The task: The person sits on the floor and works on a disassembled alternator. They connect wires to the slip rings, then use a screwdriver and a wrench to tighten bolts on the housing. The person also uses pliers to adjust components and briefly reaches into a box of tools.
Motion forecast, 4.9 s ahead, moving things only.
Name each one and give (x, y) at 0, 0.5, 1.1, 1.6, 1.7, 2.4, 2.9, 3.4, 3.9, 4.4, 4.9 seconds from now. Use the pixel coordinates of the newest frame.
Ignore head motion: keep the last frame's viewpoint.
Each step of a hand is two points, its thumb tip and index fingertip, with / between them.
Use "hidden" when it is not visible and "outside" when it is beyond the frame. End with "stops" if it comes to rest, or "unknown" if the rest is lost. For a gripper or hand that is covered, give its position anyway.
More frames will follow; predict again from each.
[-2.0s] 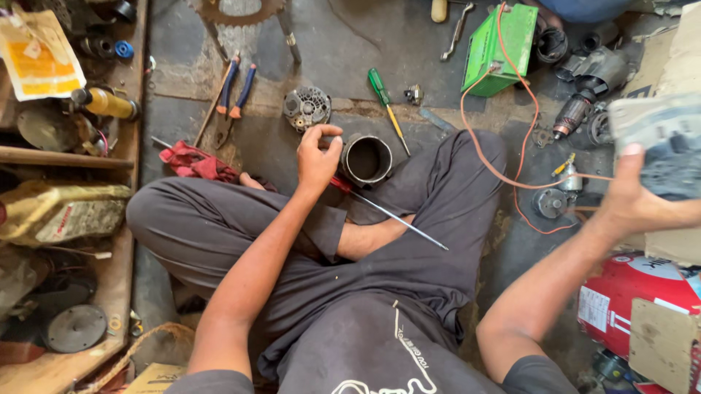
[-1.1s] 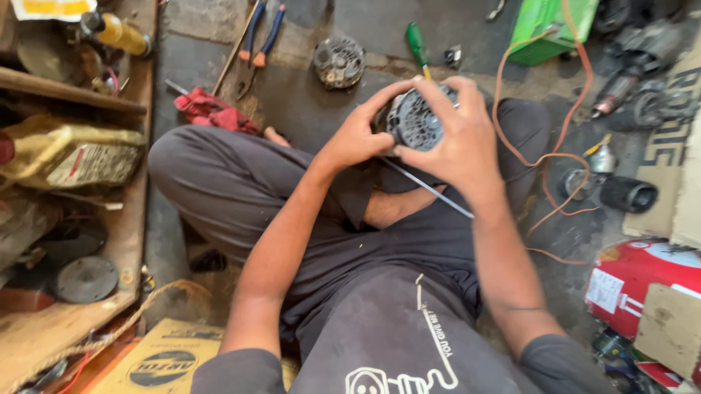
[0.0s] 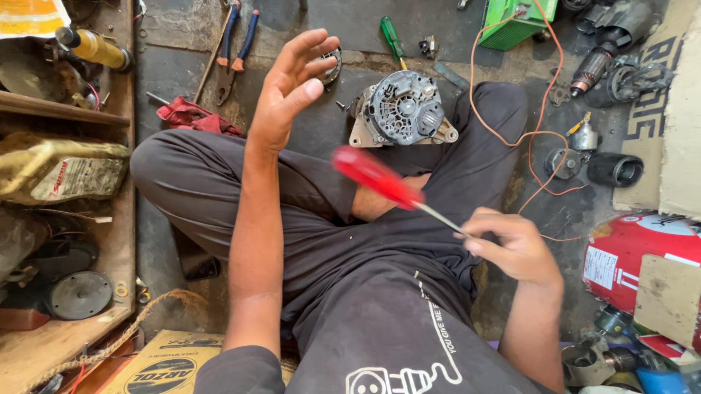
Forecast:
silver alternator: (403, 111) (416, 118) (405, 109) (405, 109) (405, 109) (405, 109) (405, 109) (406, 116) stops
red-handled long screwdriver: (414, 201) (513, 174) (395, 232) (389, 226) (390, 224) (391, 223) (394, 230) stops
blue-handled pliers: (231, 60) (231, 60) (231, 60) (231, 60) (240, 54) (251, 54) (450, 144) (522, 117) (471, 94) stops
left hand: (326, 93)/(325, 39) (434, 149)/(390, 78) (329, 73)/(317, 20) (233, 62)/(208, 56) (234, 60)/(207, 54) (258, 68)/(231, 60) (418, 167)/(415, 134) (428, 147)/(390, 69) (427, 147)/(389, 74) stops
right hand: (461, 242)/(455, 225) (501, 197)/(495, 161) (370, 238)/(367, 220) (382, 235)/(380, 213) (385, 236)/(382, 214) (386, 236)/(381, 211) (483, 174)/(497, 134) (559, 109)/(611, 84) (483, 104)/(526, 56) (476, 102)/(537, 23) (483, 97)/(530, 32)

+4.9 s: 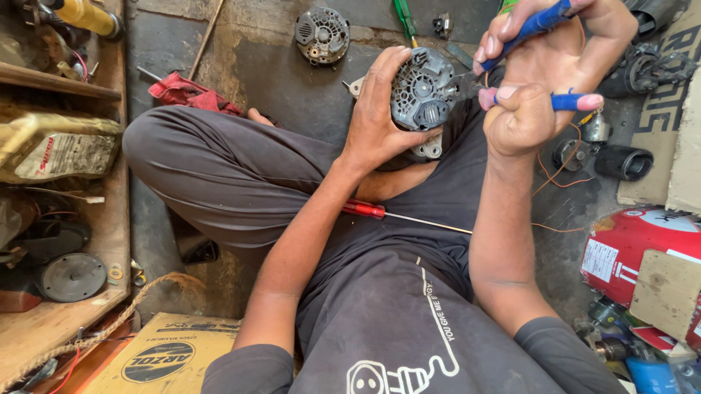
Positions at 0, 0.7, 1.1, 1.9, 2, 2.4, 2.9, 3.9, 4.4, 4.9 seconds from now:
silver alternator: (419, 93) (427, 94) (426, 95) (469, 266) stops
blue-handled pliers: (505, 77) (536, 78) (540, 75) (486, 223) (437, 234) (345, 289) (356, 280) (366, 267) (367, 256) (347, 215)
left hand: (435, 132)/(404, 51) (446, 128)/(408, 56) (454, 125)/(403, 69) (192, 294)/(198, 282) (134, 345)/(146, 349) (189, 389)/(174, 381) (194, 370)/(184, 362) (158, 387)/(154, 372) (173, 361)/(172, 360) (185, 330)/(182, 330)
right hand: (511, 80)/(571, 8) (569, 59)/(675, 13) (591, 47)/(679, 29) (426, 245)/(436, 211) (396, 270)/(398, 239) (324, 335)/(310, 308) (326, 329)/(313, 303) (328, 323)/(316, 295) (326, 314)/(314, 287) (307, 269)/(285, 248)

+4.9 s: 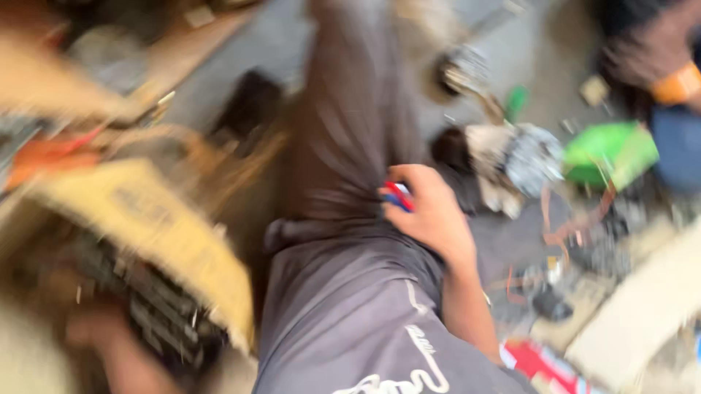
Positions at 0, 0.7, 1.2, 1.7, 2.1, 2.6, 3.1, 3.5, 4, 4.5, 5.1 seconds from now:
silver alternator: (519, 162) (519, 162) (541, 158) (521, 162) (523, 156) (529, 155) (534, 157) (541, 157) (531, 149) (524, 167) (534, 134)
blue-handled pliers: (396, 197) (420, 197) (448, 203) stops
silver ring wrench: hidden hidden (587, 201) (576, 214) (569, 214) (544, 208) (575, 218) (568, 209) (567, 201) (554, 216) (564, 186)
left hand: (144, 176)/(140, 174) (280, 110)/(279, 94) (569, 199)/(615, 110) (523, 180)/(601, 147) (527, 177)/(585, 159) (531, 175)/(575, 161) (541, 181)/(562, 160) (548, 183)/(577, 151) (542, 178)/(580, 156) (535, 189)/(572, 169) (551, 164)/(589, 137)
right hand: (391, 203)/(395, 174) (439, 205)/(446, 178) (577, 242)/(568, 233) (577, 234)/(580, 232) (572, 236)/(571, 234) (539, 236)/(546, 230) (585, 234)/(590, 229) (575, 214)/(575, 221) (575, 215)/(580, 221) (558, 219)/(567, 227) (576, 201)/(569, 203)

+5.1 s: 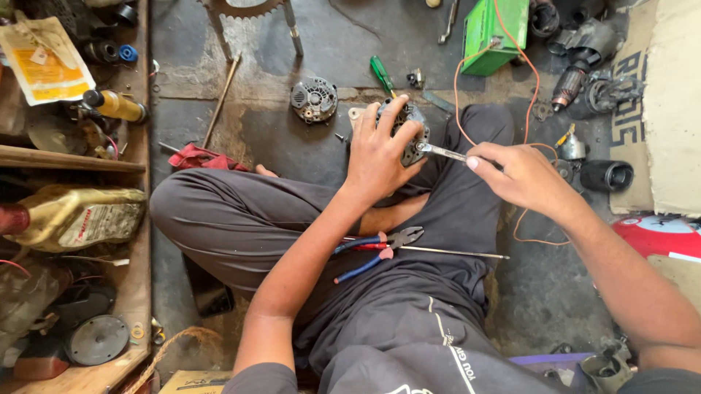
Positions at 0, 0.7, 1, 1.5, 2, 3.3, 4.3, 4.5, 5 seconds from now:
silver alternator: (401, 131) (402, 137) (403, 135) (399, 145) (404, 147) (413, 151) (403, 147) (404, 146) (408, 136)
silver ring wrench: (456, 156) (451, 156) (454, 152) (452, 155) (455, 150) (459, 172) (452, 151) (437, 142) (496, 137)
left hand: (423, 160)/(418, 126) (420, 165)/(435, 123) (419, 166)/(437, 132) (418, 174)/(433, 119) (421, 172)/(440, 135) (427, 172)/(431, 114) (425, 174)/(387, 115) (423, 176)/(396, 113) (424, 173)/(421, 150)
right hand: (473, 162)/(475, 161) (456, 163)/(487, 168) (459, 161)/(493, 163) (459, 160)/(494, 158) (461, 156)/(497, 151) (467, 175)/(470, 183) (463, 149)/(472, 140) (446, 133)/(442, 120) (493, 157)/(493, 150)

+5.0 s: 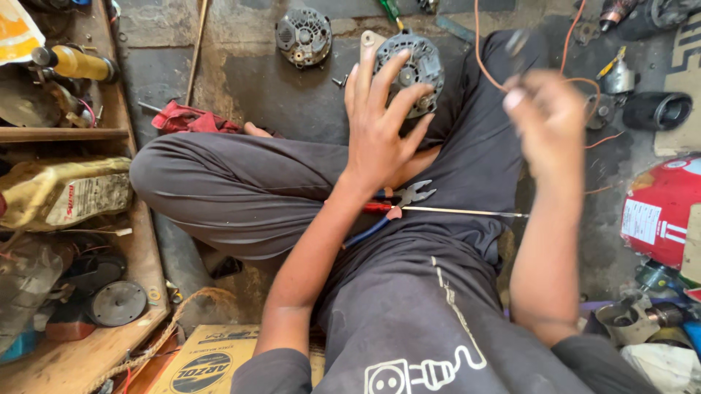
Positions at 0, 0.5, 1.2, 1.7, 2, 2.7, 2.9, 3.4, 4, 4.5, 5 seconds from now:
silver alternator: (407, 74) (406, 85) (413, 82) (410, 82) (404, 70) (392, 80) stops
silver ring wrench: (517, 68) (458, 124) (465, 135) (439, 114) (411, 123) (407, 129) (393, 125) (400, 121) (399, 110) (393, 110) (399, 104)
left hand: (427, 118)/(423, 91) (433, 120)/(412, 100) (441, 119)/(416, 102) (429, 125)/(411, 80) (420, 115)/(412, 69) (400, 128)/(358, 42) (399, 122)/(360, 43) (400, 125)/(363, 44) (403, 129)/(364, 44) (397, 130)/(370, 56) (397, 128)/(381, 65)
right hand: (512, 93)/(512, 85) (471, 135)/(472, 119) (451, 133)/(455, 122) (426, 114)/(440, 89) (409, 118)/(417, 95) (399, 118)/(399, 103) (396, 122)/(399, 98) (390, 114)/(395, 88) (401, 116)/(394, 89) stops

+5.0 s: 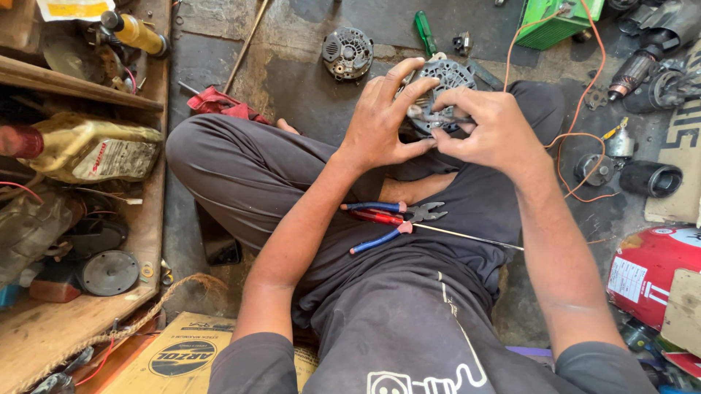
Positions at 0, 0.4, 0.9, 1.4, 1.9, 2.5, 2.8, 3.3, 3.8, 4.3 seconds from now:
silver ring wrench: (440, 118) (426, 128) (479, 121) (419, 185) (400, 168) (474, 178) (490, 174) (411, 178) (501, 166) (509, 148)
left hand: (431, 141)/(432, 79) (431, 140)/(432, 78) (439, 139)/(437, 107) (433, 141)/(440, 104) (430, 140)/(443, 101) (424, 143)/(442, 113) (424, 142)/(442, 111) (423, 142)/(442, 114) stops
right hand: (439, 131)/(441, 105) (438, 133)/(432, 103) (478, 139)/(485, 126) (436, 159)/(429, 158) (425, 147)/(416, 148) (463, 158)/(459, 149) (476, 153)/(467, 149) (431, 160)/(426, 152) (495, 150)/(488, 141) (524, 149)/(511, 141)

